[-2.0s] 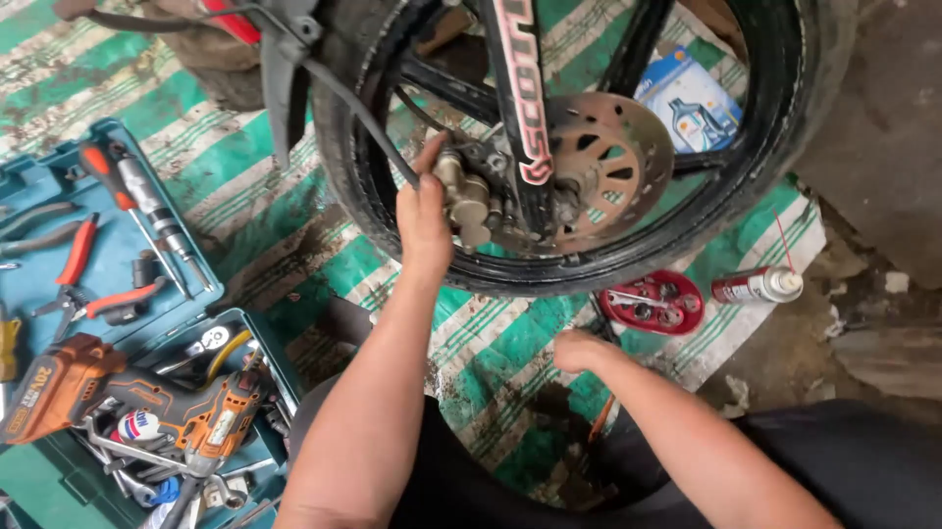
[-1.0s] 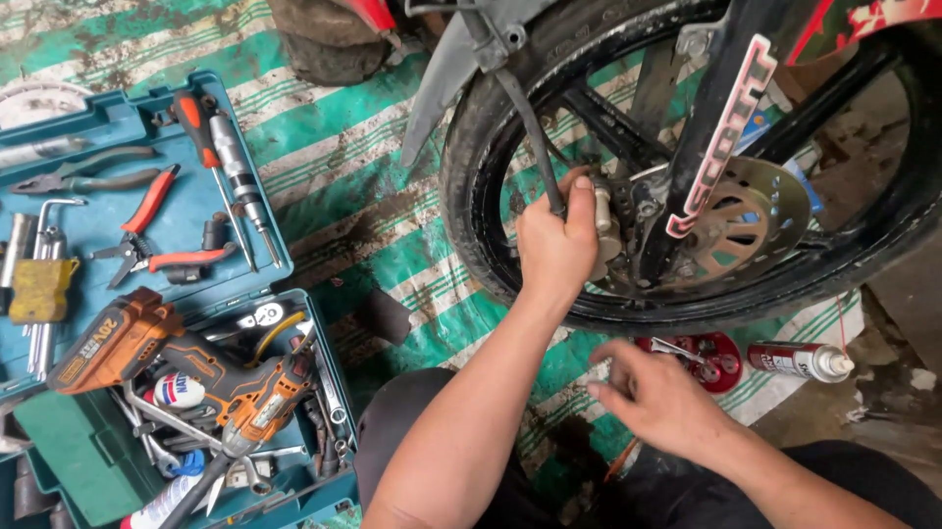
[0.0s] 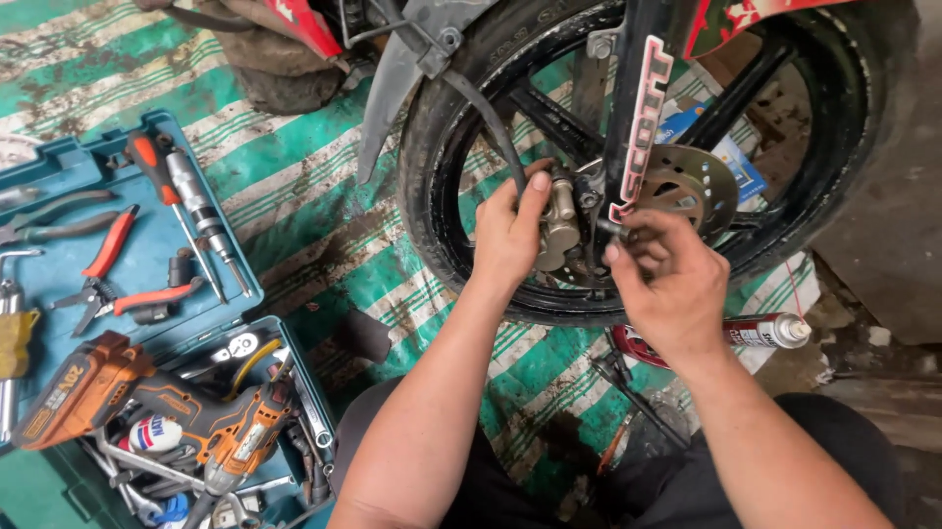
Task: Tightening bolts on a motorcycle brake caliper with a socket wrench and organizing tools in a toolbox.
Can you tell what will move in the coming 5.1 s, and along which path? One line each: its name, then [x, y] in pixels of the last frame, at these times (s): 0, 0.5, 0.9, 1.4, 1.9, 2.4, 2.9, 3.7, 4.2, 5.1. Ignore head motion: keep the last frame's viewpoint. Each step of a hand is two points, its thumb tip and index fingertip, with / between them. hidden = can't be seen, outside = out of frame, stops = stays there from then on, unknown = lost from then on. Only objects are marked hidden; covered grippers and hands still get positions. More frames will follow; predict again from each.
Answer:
metal bolt: [614, 229] [593, 238] [602, 275] [645, 381] [726, 412] [720, 393] [718, 396] [713, 401] [712, 401] [710, 392]
left hand: [542, 184]/[548, 169] [534, 181]/[549, 180] [533, 176]/[547, 190] [513, 176]/[512, 160] [500, 160]/[492, 152] [511, 163]/[510, 162] [530, 164]/[517, 176] [532, 169]/[518, 160] [536, 167]/[520, 157] [541, 171]/[524, 162]
right hand: [619, 249]/[631, 223] [589, 239]/[594, 226] [615, 295]/[608, 270] [659, 393]/[643, 380] [747, 427]/[728, 404] [746, 412]/[728, 391] [739, 410]/[723, 388] [733, 414]/[719, 395] [732, 414]/[718, 392] [729, 408]/[716, 385]

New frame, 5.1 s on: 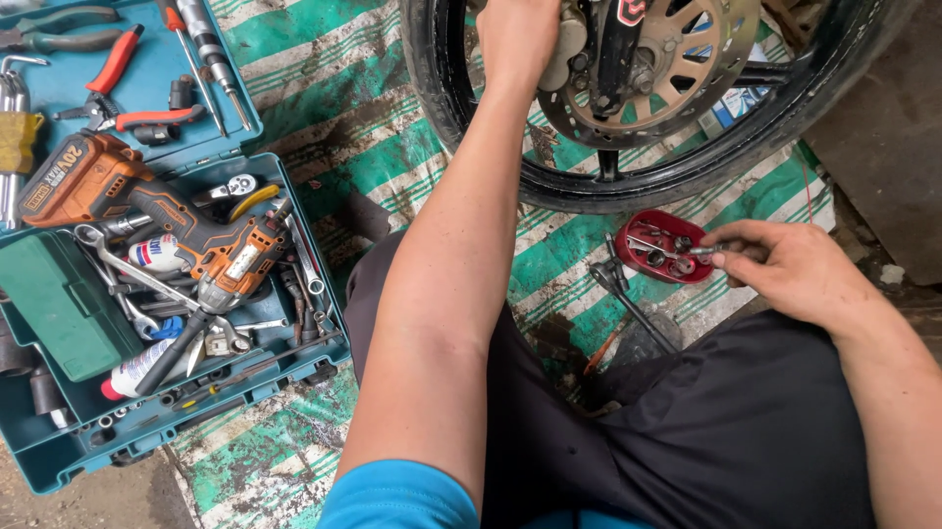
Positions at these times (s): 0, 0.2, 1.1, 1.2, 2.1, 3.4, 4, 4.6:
metal bolt: [706, 251] [677, 202] [584, 11] [584, 11] [579, 18] [584, 32] [559, 32] hidden
black ratchet socket wrench: [631, 306] [631, 306] [631, 306] [631, 306] [631, 306] [631, 306] [595, 325] [627, 277]
left hand: outside outside outside/[547, 3] outside/[545, 7] [558, 8]/[544, 13] [556, 8]/[543, 13] outside [550, 1]/[535, 17]
right hand: [724, 263]/[712, 246] [695, 218]/[684, 194] [583, 37]/[596, 5] [582, 37]/[596, 17] [586, 42]/[592, 18] [581, 49]/[589, 29] [590, 329]/[612, 314] [635, 288]/[627, 272]

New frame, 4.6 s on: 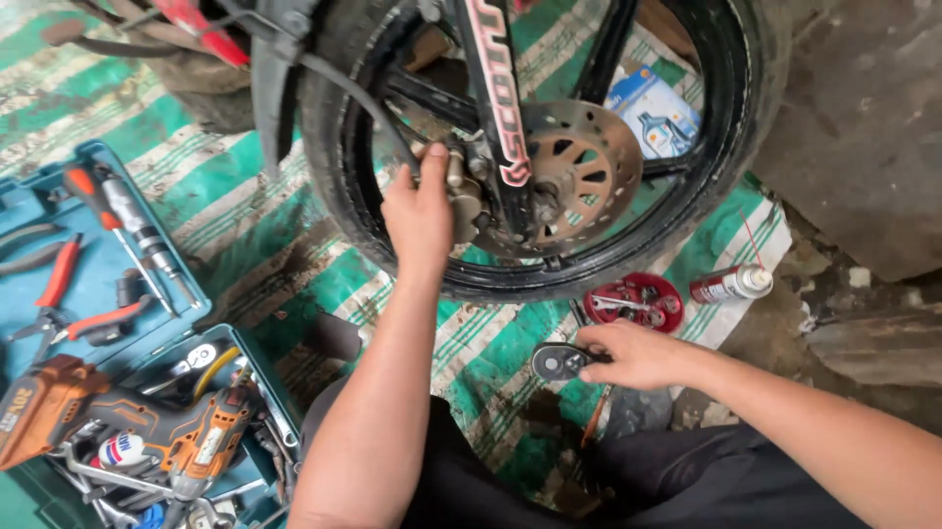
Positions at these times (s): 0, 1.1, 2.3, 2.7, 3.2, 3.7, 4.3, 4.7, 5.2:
black ratchet socket wrench: [586, 359] [563, 172] [487, 250] [501, 255] [472, 249] [550, 227] [515, 250] [540, 246] [540, 248]
left hand: [441, 150]/[437, 153] [438, 150]/[441, 152] [475, 186]/[448, 147] [484, 185]/[454, 146] [483, 181]/[451, 144] [484, 183]/[447, 147] [482, 181]/[450, 146] [489, 191]/[450, 148] [487, 188]/[451, 147]
right hand: [591, 378]/[584, 356] [545, 192]/[522, 160] [497, 238]/[479, 233] [506, 232]/[491, 236] [487, 228]/[470, 229] [541, 238]/[547, 195] [469, 255]/[496, 241] [501, 257]/[543, 220] [504, 255]/[539, 228]

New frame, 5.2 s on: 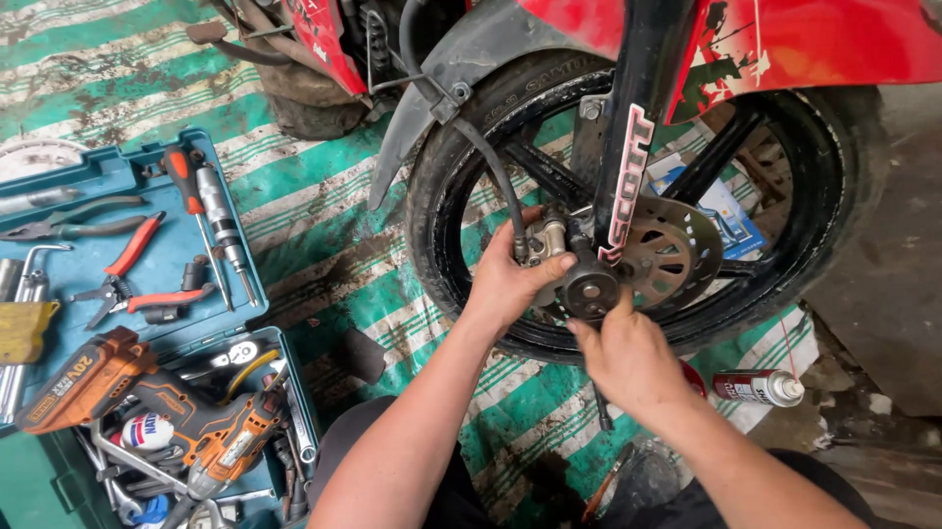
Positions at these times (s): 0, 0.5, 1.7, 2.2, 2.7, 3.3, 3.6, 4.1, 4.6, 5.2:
black ratchet socket wrench: [611, 326] [677, 268] [558, 329] [645, 304] [639, 311] [558, 325] [666, 280] [610, 323] [557, 321] [647, 289]
right hand: [577, 326]/[614, 307] [659, 265]/[660, 256] [537, 319]/[550, 321] [638, 318]/[652, 289] [628, 311]/[644, 286] [533, 319]/[550, 318] [653, 270]/[650, 265] [566, 328]/[613, 298] [536, 317]/[543, 318] [646, 276]/[651, 270]

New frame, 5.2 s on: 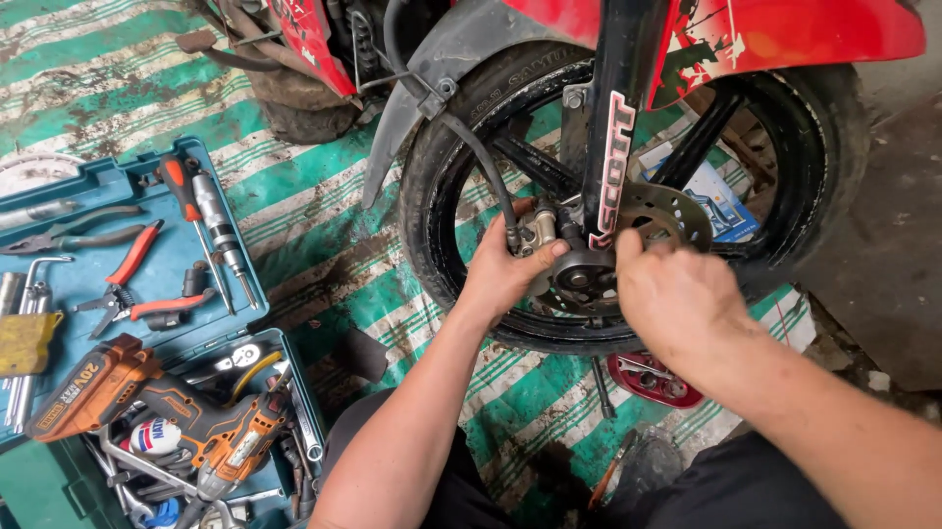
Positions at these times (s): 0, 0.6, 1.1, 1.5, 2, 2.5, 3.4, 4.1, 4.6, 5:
black ratchet socket wrench: [640, 276] [658, 278] [580, 314] [629, 288] [632, 288] [538, 300] [592, 299] [578, 306] [593, 310] [570, 315]
right hand: [639, 263]/[643, 257] [642, 265]/[644, 258] [535, 317]/[570, 322] [623, 288]/[629, 270] [620, 280]/[632, 262] [522, 295]/[530, 294] [554, 312]/[589, 297] [537, 314]/[561, 324] [553, 316]/[580, 332] [547, 304]/[560, 336]

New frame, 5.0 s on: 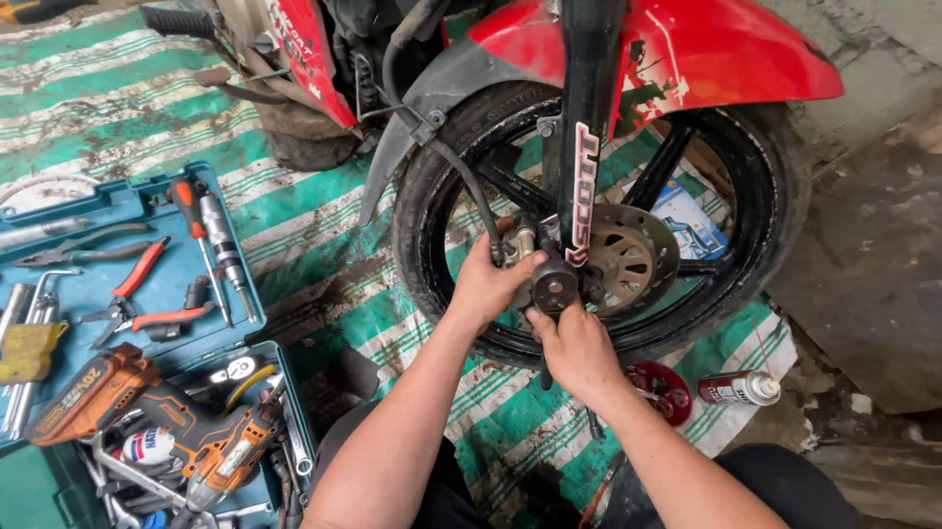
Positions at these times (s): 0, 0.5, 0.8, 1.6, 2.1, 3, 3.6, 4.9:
black ratchet socket wrench: [552, 323] [584, 315] [617, 296] [615, 299] [605, 303] [577, 345] [583, 321] [589, 352]
left hand: [550, 261]/[517, 225] [530, 237]/[515, 218] [547, 254]/[518, 223] [540, 227]/[514, 223] [531, 224]/[514, 226] [501, 224]/[504, 226] [511, 212]/[507, 224] [496, 215]/[501, 225]
right hand: [530, 312]/[543, 343] [557, 323]/[583, 299] [603, 301]/[609, 284] [599, 293]/[605, 284] [643, 333]/[641, 316] [587, 366]/[595, 365] [586, 349]/[593, 352] [608, 375]/[628, 382]

